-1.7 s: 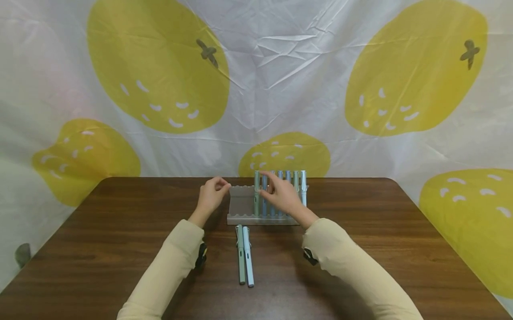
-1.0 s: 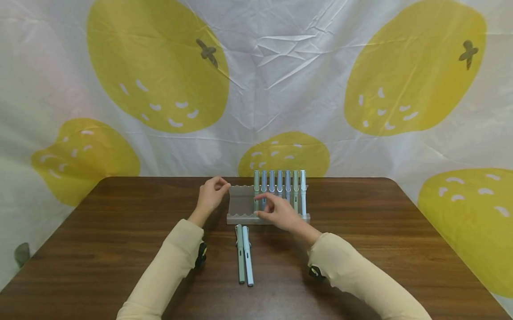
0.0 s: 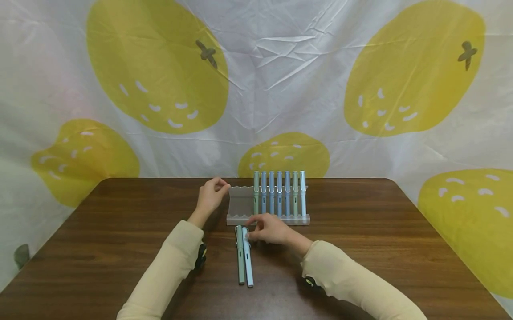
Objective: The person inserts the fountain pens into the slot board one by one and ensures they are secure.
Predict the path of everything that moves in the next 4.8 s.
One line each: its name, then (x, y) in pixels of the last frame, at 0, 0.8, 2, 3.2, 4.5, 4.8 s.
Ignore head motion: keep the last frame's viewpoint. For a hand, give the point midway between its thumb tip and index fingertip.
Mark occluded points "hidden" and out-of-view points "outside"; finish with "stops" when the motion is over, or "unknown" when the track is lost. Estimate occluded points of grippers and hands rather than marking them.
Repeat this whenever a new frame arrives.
light blue fountain pen: (248, 257) (254, 258) (265, 262) (262, 235) (252, 191) (251, 192)
right hand: (250, 227) (251, 229) (253, 235) (257, 205) (256, 169) (256, 172)

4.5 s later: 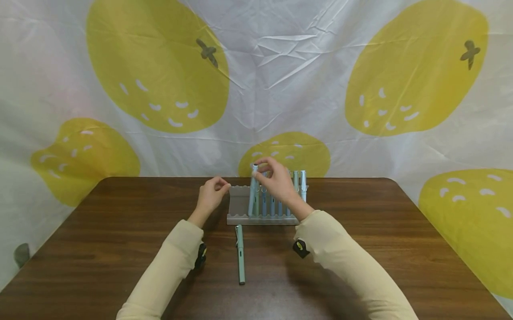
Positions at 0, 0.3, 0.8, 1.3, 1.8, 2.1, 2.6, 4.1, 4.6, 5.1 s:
right hand: (257, 168) (256, 171) (254, 175) (254, 175) (254, 177) (252, 178) (252, 178) (255, 196) (251, 214) (245, 225)

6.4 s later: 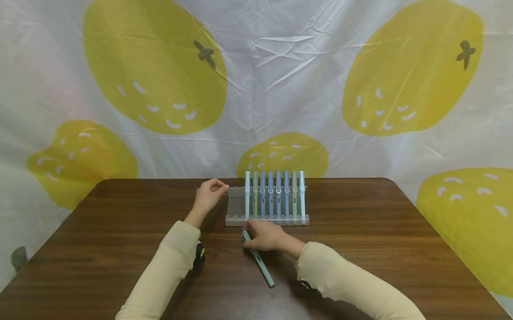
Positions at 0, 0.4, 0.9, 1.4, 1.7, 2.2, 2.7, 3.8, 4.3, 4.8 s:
sage green fountain pen: (258, 259) (258, 252) (253, 232) (248, 212) (247, 203) (244, 194) (243, 194) stops
right hand: (248, 233) (248, 224) (247, 204) (248, 189) (248, 181) (248, 173) (247, 175) (243, 180) stops

